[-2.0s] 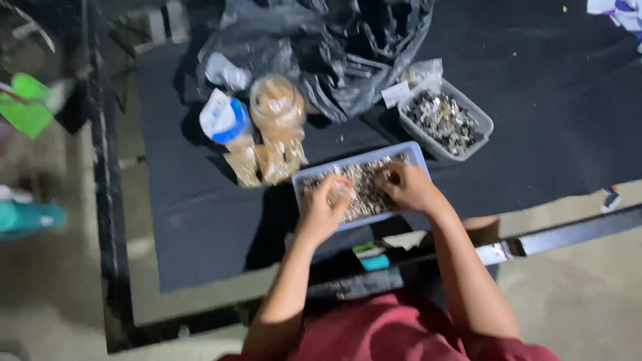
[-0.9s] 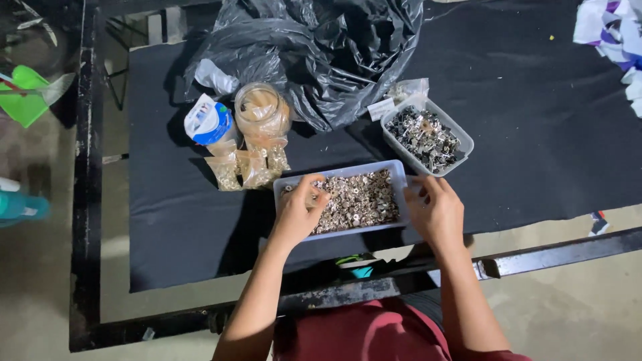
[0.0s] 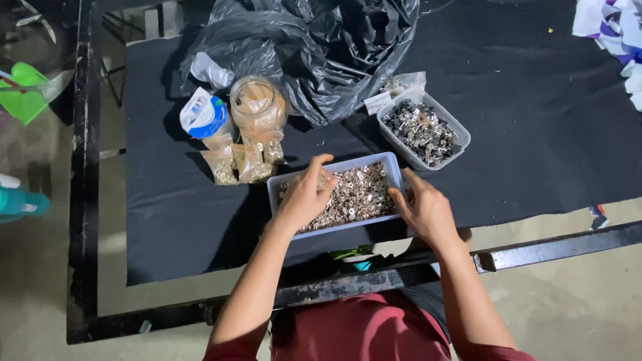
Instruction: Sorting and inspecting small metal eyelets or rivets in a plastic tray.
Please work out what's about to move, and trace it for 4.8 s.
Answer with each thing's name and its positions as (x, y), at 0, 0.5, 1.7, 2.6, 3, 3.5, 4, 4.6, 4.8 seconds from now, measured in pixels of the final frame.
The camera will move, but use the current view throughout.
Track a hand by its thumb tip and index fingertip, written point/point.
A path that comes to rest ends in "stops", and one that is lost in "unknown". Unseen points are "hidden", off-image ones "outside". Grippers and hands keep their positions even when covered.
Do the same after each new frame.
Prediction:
small clear plastic bag of eyelets: (323, 180) (332, 188) (322, 194) (327, 185) (324, 180) (326, 183) (323, 182) (324, 182) (328, 191)
left hand: (334, 183)/(334, 160) (340, 198)/(340, 181) (342, 191)/(339, 188) (336, 184)/(337, 175) (331, 179)/(332, 169) (338, 184)/(330, 175) (337, 183)/(330, 175) (337, 184)/(330, 174) (345, 192)/(341, 183)
right hand: (391, 189)/(403, 171) (353, 186)/(353, 172) (342, 205)/(345, 179) (350, 192)/(347, 182) (340, 209)/(342, 183) (346, 191)/(343, 182) (347, 197)/(344, 186) (350, 192)/(345, 182) (349, 209)/(343, 173)

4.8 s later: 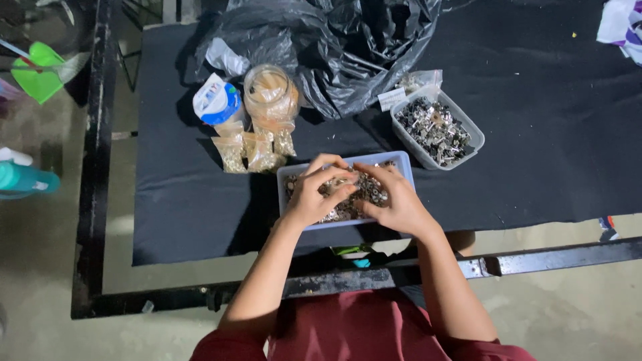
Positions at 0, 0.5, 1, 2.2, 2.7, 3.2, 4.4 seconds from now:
small clear plastic bag of eyelets: (338, 183) (414, 184) (400, 180) (402, 181) (414, 176) (408, 179) (404, 183)
left hand: (356, 185)/(352, 177) (368, 208)/(368, 183) (393, 202)/(387, 177) (363, 207)/(370, 186) (352, 177)/(358, 174) (360, 191)/(361, 184) (370, 193)/(362, 181)
right hand: (359, 203)/(355, 167) (402, 194)/(410, 184) (397, 183)/(393, 163) (395, 185)/(394, 183) (404, 176)/(401, 174) (407, 194)/(399, 162) (398, 191)/(389, 173)

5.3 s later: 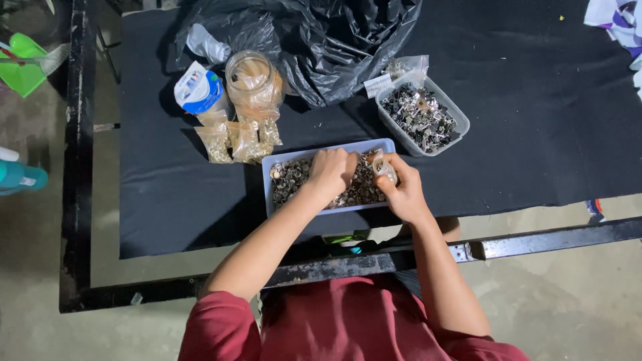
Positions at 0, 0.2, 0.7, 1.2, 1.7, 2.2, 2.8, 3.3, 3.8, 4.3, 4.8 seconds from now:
small clear plastic bag of eyelets: (384, 168) (385, 170) (370, 179) (360, 175) (362, 188) (363, 191) (368, 190) (368, 193) (370, 194) (365, 181) (365, 184)
left hand: (349, 179)/(342, 172) (350, 176)/(344, 168) (347, 176)/(349, 165) (344, 174)/(346, 167) (348, 182)/(351, 178) (346, 182)/(350, 176) (346, 179)/(351, 174) (350, 186)/(349, 163) (347, 184)/(349, 166) (334, 166)/(336, 161) (357, 179)/(360, 174)
right hand: (370, 173)/(370, 166) (372, 176)/(371, 167) (355, 184)/(364, 178) (356, 183)/(356, 162) (352, 192)/(350, 172) (347, 189)/(352, 176) (350, 186)/(354, 178) (352, 189)/(349, 180) (349, 188)/(355, 187) (353, 192)/(357, 160) (357, 185)/(365, 180)

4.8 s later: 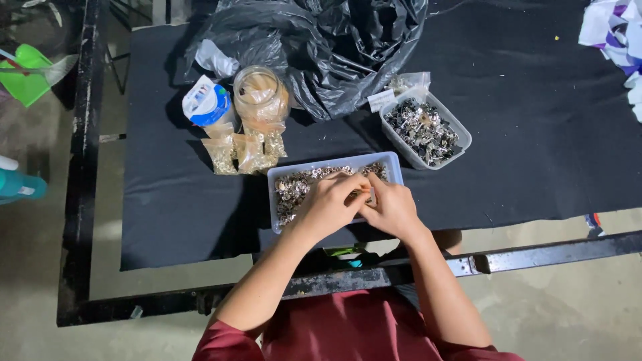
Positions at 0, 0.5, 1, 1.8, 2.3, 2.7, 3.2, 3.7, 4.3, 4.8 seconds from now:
small clear plastic bag of eyelets: (369, 198) (375, 182) (294, 185) (268, 187) (263, 187) (269, 188) (265, 183) (259, 186) (273, 182) (273, 182)
left hand: (363, 193)/(366, 188) (349, 201)/(354, 175) (313, 195)/(299, 179) (269, 186)/(279, 185) (269, 184)/(275, 185) (276, 187)/(280, 185) (274, 183)/(281, 185) (264, 186)/(272, 181) (281, 181)/(281, 173) (279, 182)/(278, 175)
right hand: (361, 198)/(370, 193) (366, 190)/(374, 173) (357, 231)/(357, 223) (298, 213)/(287, 204) (305, 218)/(298, 214) (359, 193)/(339, 189) (318, 204)/(309, 195) (293, 201)/(281, 193) (333, 183)/(325, 183) (302, 186)/(301, 182)

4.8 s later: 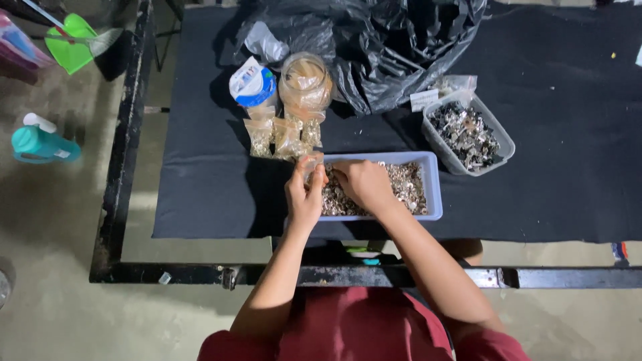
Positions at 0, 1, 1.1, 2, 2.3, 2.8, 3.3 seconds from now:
small clear plastic bag of eyelets: (312, 167) (386, 182) (382, 181) (386, 184) (385, 182) (361, 172) (354, 173)
left hand: (318, 168)/(318, 160) (402, 186)/(403, 173) (400, 181)/(401, 172) (390, 189)/(393, 178) (387, 191)/(390, 181) (373, 173)/(369, 167) (359, 166)/(356, 160)
right hand: (337, 175)/(336, 171) (398, 175)/(397, 166) (395, 176)/(396, 167) (419, 167)/(415, 166) (396, 182)/(396, 177) (374, 199)/(374, 181) (375, 183)/(376, 180)

